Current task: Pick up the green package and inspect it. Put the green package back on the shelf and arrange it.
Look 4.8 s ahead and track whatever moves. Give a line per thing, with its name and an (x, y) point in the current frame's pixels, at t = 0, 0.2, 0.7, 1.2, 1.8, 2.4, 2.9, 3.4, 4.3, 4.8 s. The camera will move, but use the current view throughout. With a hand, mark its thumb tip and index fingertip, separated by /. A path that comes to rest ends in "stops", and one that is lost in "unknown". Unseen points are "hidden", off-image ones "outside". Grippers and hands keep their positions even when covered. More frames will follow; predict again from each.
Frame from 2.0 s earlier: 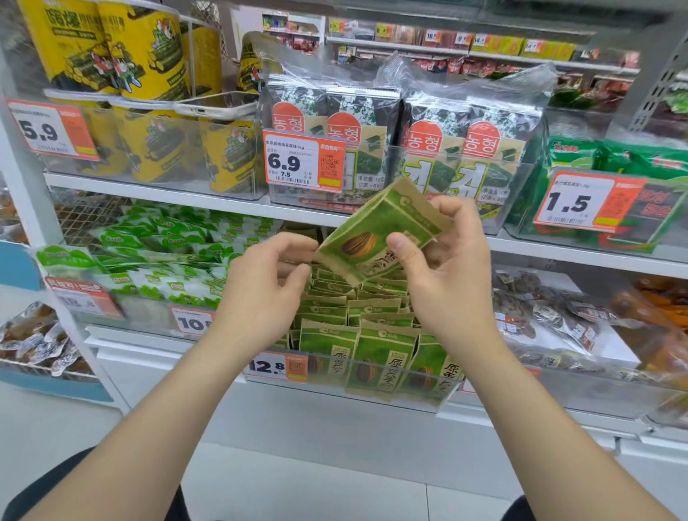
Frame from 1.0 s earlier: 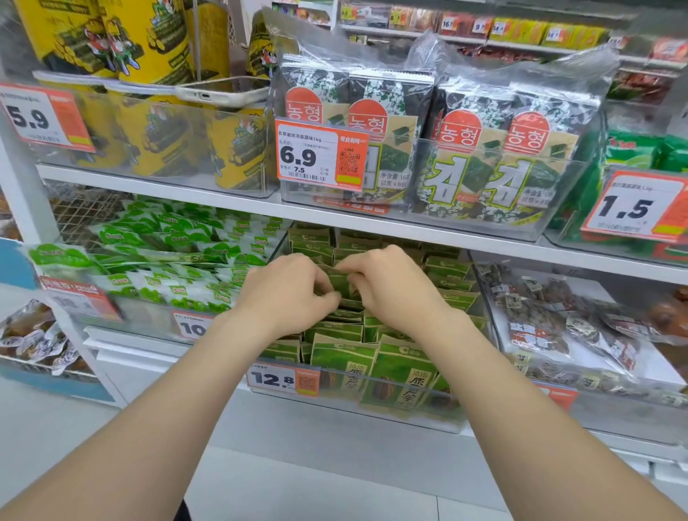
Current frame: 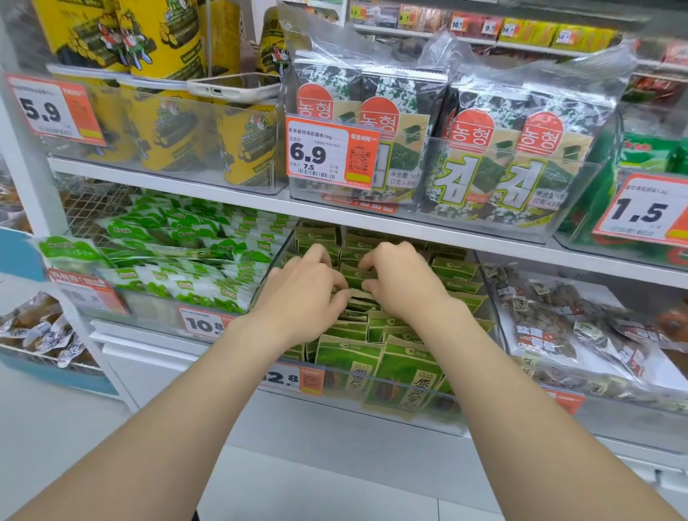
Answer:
green sunflower seed packet: hidden hidden hidden (438, 241) (395, 279) (398, 286) (372, 240) (384, 227) (359, 286) (411, 311)
left hand: (351, 287)/(349, 289) (349, 291)/(351, 293) (347, 297)/(349, 294) (322, 272)/(337, 274) (401, 233)/(382, 225) (395, 235)/(405, 234) (356, 211)/(355, 222) (398, 287)/(365, 258) (318, 233)/(340, 244) (387, 268)/(399, 264)
right hand: (366, 277)/(360, 264) (368, 280)/(359, 278) (378, 280)/(358, 274) (481, 211)/(488, 187) (420, 225)/(400, 222) (426, 227)/(410, 248) (380, 286)/(400, 280) (406, 251)/(401, 283) (375, 325)/(397, 335) (428, 246)/(404, 264)

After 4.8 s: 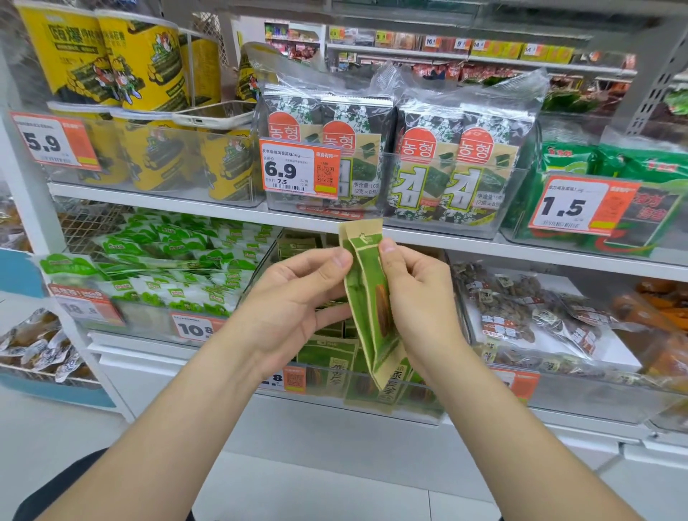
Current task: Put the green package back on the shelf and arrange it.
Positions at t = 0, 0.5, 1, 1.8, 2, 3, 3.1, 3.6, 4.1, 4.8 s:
green sunflower seed packet: (372, 301) (364, 297) (323, 238) (344, 235) (346, 244) (371, 258) (379, 247) (338, 280) (337, 285) hidden
left hand: (346, 263)/(358, 261) (338, 257)/(347, 258) (303, 231)/(310, 231) (348, 280)/(326, 246) (350, 286)/(348, 229) (320, 263)/(329, 254) (307, 260)/(312, 246) (334, 309)/(320, 296) (321, 296)/(320, 298) (325, 294)/(320, 295)
right hand: (386, 245)/(367, 261) (364, 245)/(356, 263) (341, 278)/(363, 278) (362, 252)/(361, 276) (372, 253)/(365, 259) (381, 250)/(379, 238) (390, 244)/(386, 225) (351, 274)/(329, 261) (347, 300)/(340, 275) (344, 288)/(337, 277)

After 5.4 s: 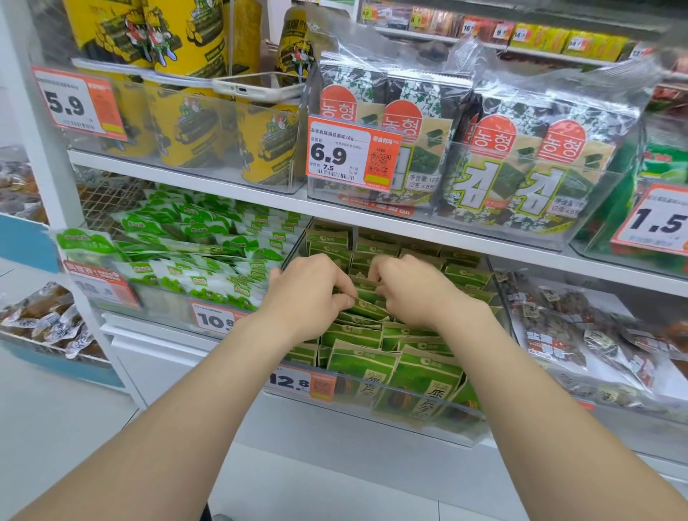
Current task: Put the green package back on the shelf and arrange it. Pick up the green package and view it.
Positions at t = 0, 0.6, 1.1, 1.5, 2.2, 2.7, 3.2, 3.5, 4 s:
green sunflower seed packet: hidden hidden hidden (380, 267) (443, 277) (415, 303) (416, 292) (396, 263) (408, 221)
left hand: (351, 293)/(355, 295) (355, 288)/(362, 300) (358, 296)/(368, 293) (358, 297)/(359, 296) (434, 252)/(435, 220) (446, 245)/(433, 260) (422, 233)/(425, 234) (387, 213)/(397, 227) (420, 286)/(395, 229)
right hand: (385, 292)/(373, 280) (396, 271)/(375, 271) (392, 280)/(379, 267) (415, 255)/(405, 245) (486, 207)/(476, 197) (434, 235)/(429, 239) (441, 228)/(441, 232) (389, 306)/(407, 244) (426, 262)/(424, 282)

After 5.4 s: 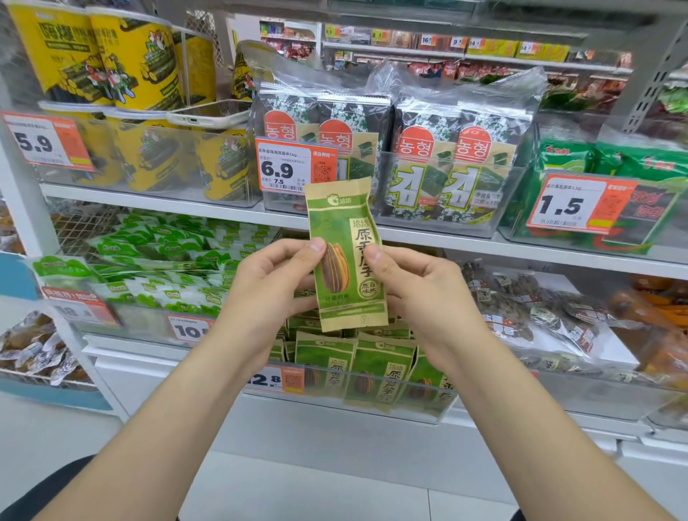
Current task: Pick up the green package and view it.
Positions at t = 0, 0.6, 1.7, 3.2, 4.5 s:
green sunflower seed packet: (346, 256) (358, 278) (327, 235) (371, 279) (357, 260)
left hand: (318, 246)/(328, 255) (333, 246)/(345, 245) (302, 222)/(313, 228) (343, 281)/(367, 256) (313, 268)/(308, 273)
right hand: (372, 253)/(362, 253) (374, 249)/(369, 249) (332, 280)/(358, 269) (393, 232)/(423, 227) (370, 267)/(364, 244)

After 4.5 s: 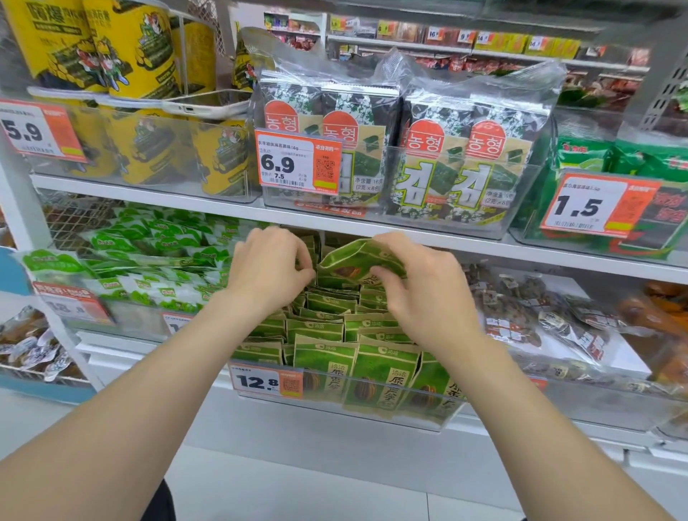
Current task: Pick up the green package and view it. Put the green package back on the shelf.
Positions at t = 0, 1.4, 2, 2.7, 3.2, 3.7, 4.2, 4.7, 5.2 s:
green sunflower seed packet: (360, 261) (331, 276) hidden hidden hidden hidden hidden hidden hidden
green sunflower seed packet: hidden hidden hidden hidden hidden (368, 243) (363, 265) (354, 287) (353, 279)
left hand: (314, 268)/(309, 272) (332, 282)/(317, 289) (327, 277)/(320, 285) (324, 278)/(331, 288) (322, 281)/(325, 295) (288, 268)/(312, 273) (343, 218)/(342, 206) (372, 228)/(347, 232) (352, 227)/(361, 225)
right hand: (374, 269)/(368, 244) (355, 279)/(345, 264) (336, 278)/(334, 281) (355, 271)/(343, 256) (351, 271)/(334, 265) (402, 232)/(401, 222) (410, 205)/(400, 204) (375, 224)/(364, 237) (382, 218)/(372, 241)

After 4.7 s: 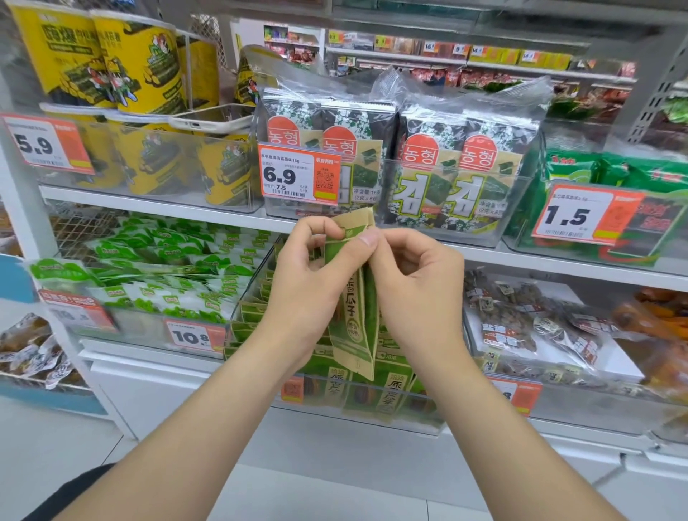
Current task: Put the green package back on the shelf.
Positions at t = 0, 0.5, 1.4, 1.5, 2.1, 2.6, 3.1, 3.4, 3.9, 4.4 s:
green sunflower seed packet: (354, 293) (352, 285) (357, 230) (360, 235) (341, 264) (337, 291) (365, 305) (380, 305) (357, 294) (364, 240)
left hand: (370, 237)/(346, 241) (352, 236)/(360, 234) (362, 268)/(346, 239) (357, 277)/(346, 241) (335, 244)/(340, 237) (329, 243)/(340, 254) (334, 247)/(352, 253) (350, 252)/(361, 256) (328, 239)/(340, 250) (376, 279)/(351, 254)
right hand: (373, 234)/(362, 246) (379, 228)/(371, 250) (363, 247)/(358, 284) (366, 249)/(361, 287) (358, 275)/(361, 308) (366, 269)/(356, 281) (387, 257)/(388, 256) (376, 247)/(367, 264) (344, 282)/(369, 268) (370, 250)/(368, 277)

